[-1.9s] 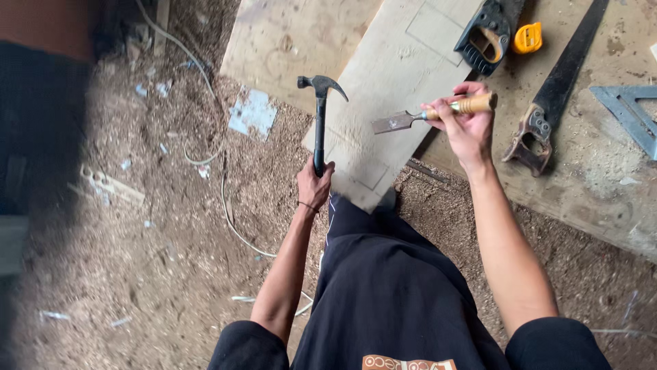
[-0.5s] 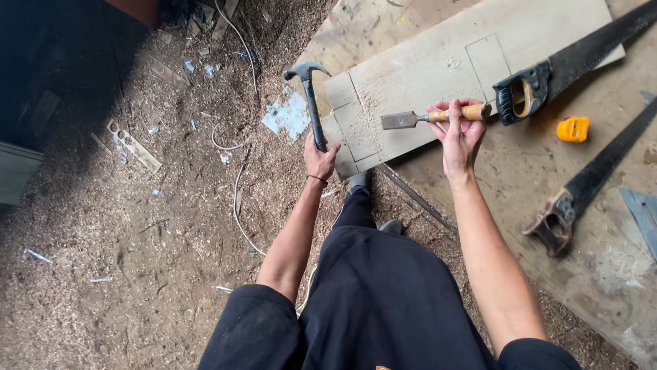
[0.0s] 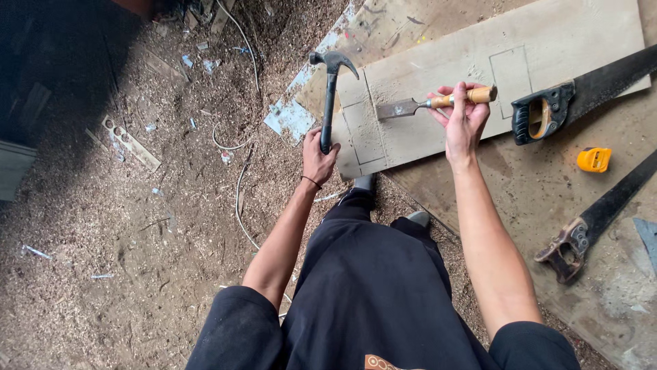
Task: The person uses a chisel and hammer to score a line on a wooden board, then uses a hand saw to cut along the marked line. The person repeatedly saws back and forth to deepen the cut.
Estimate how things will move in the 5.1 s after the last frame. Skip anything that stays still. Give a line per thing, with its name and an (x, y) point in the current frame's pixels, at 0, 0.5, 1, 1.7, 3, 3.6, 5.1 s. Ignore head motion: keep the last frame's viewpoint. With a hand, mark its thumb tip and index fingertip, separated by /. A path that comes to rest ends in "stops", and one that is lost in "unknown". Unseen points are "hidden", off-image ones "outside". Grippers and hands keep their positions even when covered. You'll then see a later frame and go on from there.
claw hammer: (331, 95) (328, 88) (331, 68) (358, 38) (433, 76) (437, 89) (543, 65)
wooden-handled chisel: (431, 103) (414, 87) (389, 86) hidden hidden (390, 72) (391, 71)
light wooden board with pencil markings: (483, 80) (474, 74) (459, 93) stops
left hand: (339, 144)/(328, 135) (339, 140)/(332, 130) (353, 128)/(343, 118) (384, 97)/(383, 77) (419, 61)/(402, 75) (424, 67)/(419, 69) (412, 77)/(394, 77)
right hand: (461, 85)/(462, 85) (433, 64)/(438, 64) (382, 78)/(390, 81) (369, 55)/(380, 52) (440, 109)/(453, 117) (449, 118)/(454, 127) (484, 112)/(480, 120)

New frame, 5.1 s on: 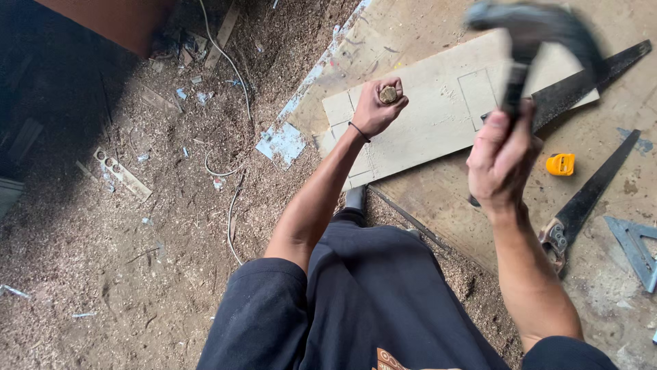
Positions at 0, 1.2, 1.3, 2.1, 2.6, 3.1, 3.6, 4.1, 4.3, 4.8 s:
claw hammer: (516, 80) (447, 101) (420, 112) (438, 106) (469, 98) (453, 107) (496, 86) (426, 124) (438, 89) (460, 73)
wooden-handled chisel: (388, 96) (387, 95) (384, 95) (385, 98) (386, 99) (384, 103) (385, 99) (385, 100) (395, 104) (401, 117)
left hand: (406, 100)/(391, 100) (404, 101)/(391, 102) (404, 101)/(401, 99) (402, 104)/(388, 104) (401, 105)/(388, 106) (400, 107)/(387, 108) (400, 106)/(387, 108) (404, 106)/(391, 109) (403, 119)/(401, 99) (350, 161)/(338, 136)
right hand: (474, 118)/(469, 128) (442, 129)/(446, 136) (435, 136)/(444, 145) (445, 130)/(450, 140) (458, 133)/(456, 141) (457, 130)/(452, 139) (476, 130)/(474, 134) (422, 142)/(431, 148) (396, 124)/(420, 107) (422, 99)/(444, 93)

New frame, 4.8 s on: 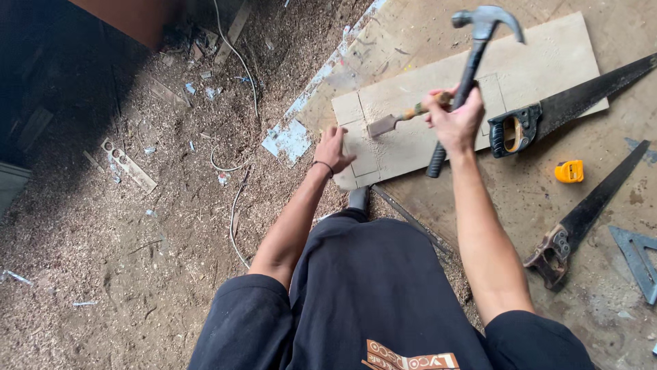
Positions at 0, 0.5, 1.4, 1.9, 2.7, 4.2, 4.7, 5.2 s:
claw hammer: (469, 72) (540, 127) (448, 158) (417, 159) (494, 169) (483, 196) (480, 192) (486, 207)
wooden-handled chisel: (409, 114) (457, 122) (413, 140) (396, 142) (486, 143) (487, 176) (485, 181) (491, 189)
light wooden board with pencil markings: (464, 101) (464, 101) (464, 101) (450, 110) (466, 101) (450, 131) (444, 119) (444, 119)
hand saw with black and orange handle: (567, 106) (567, 106) (567, 106) (567, 106) (588, 89) (476, 69) stops
left hand: (355, 157)/(345, 132) (342, 159)/(325, 144) (325, 158)/(306, 159) (312, 151)/(320, 172) (313, 137)/(326, 150) (333, 181)/(333, 186) (345, 190)/(321, 182) (450, 193)/(443, 201)
right hand: (430, 97)/(452, 92) (507, 118)/(513, 122) (425, 166)/(441, 166) (397, 172)/(417, 165) (463, 173)/(479, 179) (462, 187)/(476, 197) (463, 189)/(475, 199) (468, 198)/(480, 206)

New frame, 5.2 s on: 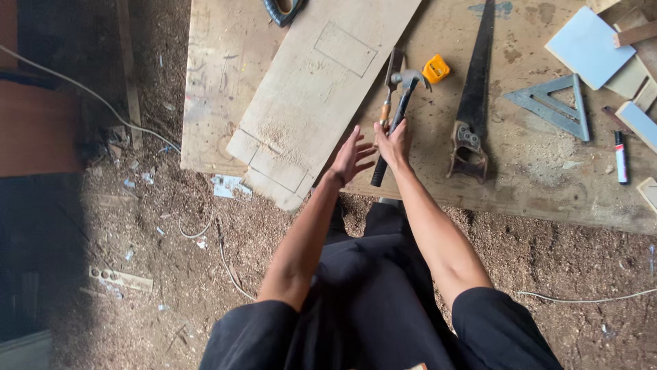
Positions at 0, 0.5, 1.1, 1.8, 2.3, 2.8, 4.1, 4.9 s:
wooden-handled chisel: (388, 98) (363, 102) (314, 132) (313, 149) (311, 146) (303, 140) (306, 141) (299, 136)
left hand: (357, 129)/(364, 136) (363, 125)/(356, 138) (318, 164)/(334, 167) (288, 172)/(273, 161) (289, 186)/(283, 175) (287, 179)/(284, 176) (289, 177)/(287, 174) (288, 172)/(279, 170)
right hand: (375, 121)/(393, 118) (396, 125)/(404, 133) (316, 157)/(325, 154) (325, 155)/(319, 143) (325, 145)/(316, 137) (311, 136)/(302, 143) (313, 142)/(307, 136) (308, 139)/(299, 143)

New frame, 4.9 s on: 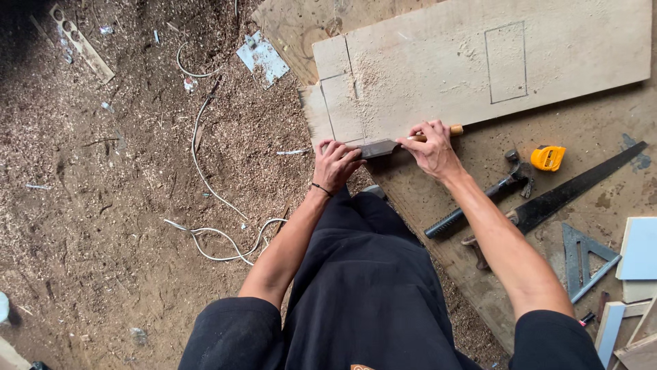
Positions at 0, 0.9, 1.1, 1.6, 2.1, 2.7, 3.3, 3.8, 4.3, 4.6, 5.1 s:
wooden-handled chisel: (403, 142) (407, 134) (405, 132) (416, 100) (419, 71) (491, 186) (500, 237) (517, 261) stops
hand saw with brown wooden handle: (549, 203) (549, 203) (549, 203) (549, 203) (549, 203) (549, 203) (549, 203) (550, 233) (537, 225) (584, 259) (440, 117)
left hand: (365, 163)/(360, 153) (363, 156)/(358, 149) (363, 152)/(358, 144) (368, 121)/(363, 114) (368, 85)/(360, 72) (407, 189)/(402, 186) (448, 229)/(448, 212) (461, 232)/(459, 221) (485, 269)/(488, 259) (449, 213)/(448, 207) (354, 154)/(331, 149)
right hand: (404, 148)/(395, 143) (406, 144)/(398, 140) (406, 136)/(398, 132) (412, 109)/(406, 101) (413, 80)/(411, 73) (479, 185)/(484, 182) (478, 221)/(479, 217) (465, 271)/(499, 265) (483, 264)/(498, 257) (524, 271)/(532, 279) (429, 181)/(431, 180)

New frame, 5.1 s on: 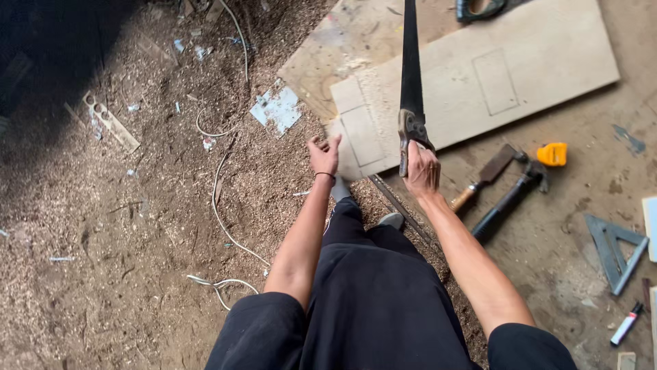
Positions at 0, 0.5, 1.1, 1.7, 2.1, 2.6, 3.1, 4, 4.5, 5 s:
light wooden board with pencil markings: (472, 87) (459, 100) (446, 85) (432, 88) (431, 81) (424, 75) (413, 81) (404, 80) (414, 92) (410, 88)
hand saw with brown wooden handle: (412, 92) (403, 90) (347, 97) (335, 102) (332, 103) (334, 128) (311, 98) (312, 104) (314, 97) (326, 109)
left hand: (338, 135)/(318, 136) (328, 137)/(327, 144) (313, 141)/(312, 147) (309, 110)/(298, 110) (310, 104)/(295, 106) (298, 86)/(285, 87) (291, 98)/(284, 106) (293, 98)/(282, 104) (302, 104)/(293, 114) (301, 109)/(293, 113)
right hand: (406, 148)/(408, 148) (401, 139)/(407, 145) (367, 129)/(374, 139) (348, 133)/(358, 149) (341, 135)/(344, 146) (345, 170)/(349, 183) (313, 111)/(319, 124) (320, 122)/(322, 135) (312, 97)/(321, 114) (320, 121)/(322, 142)

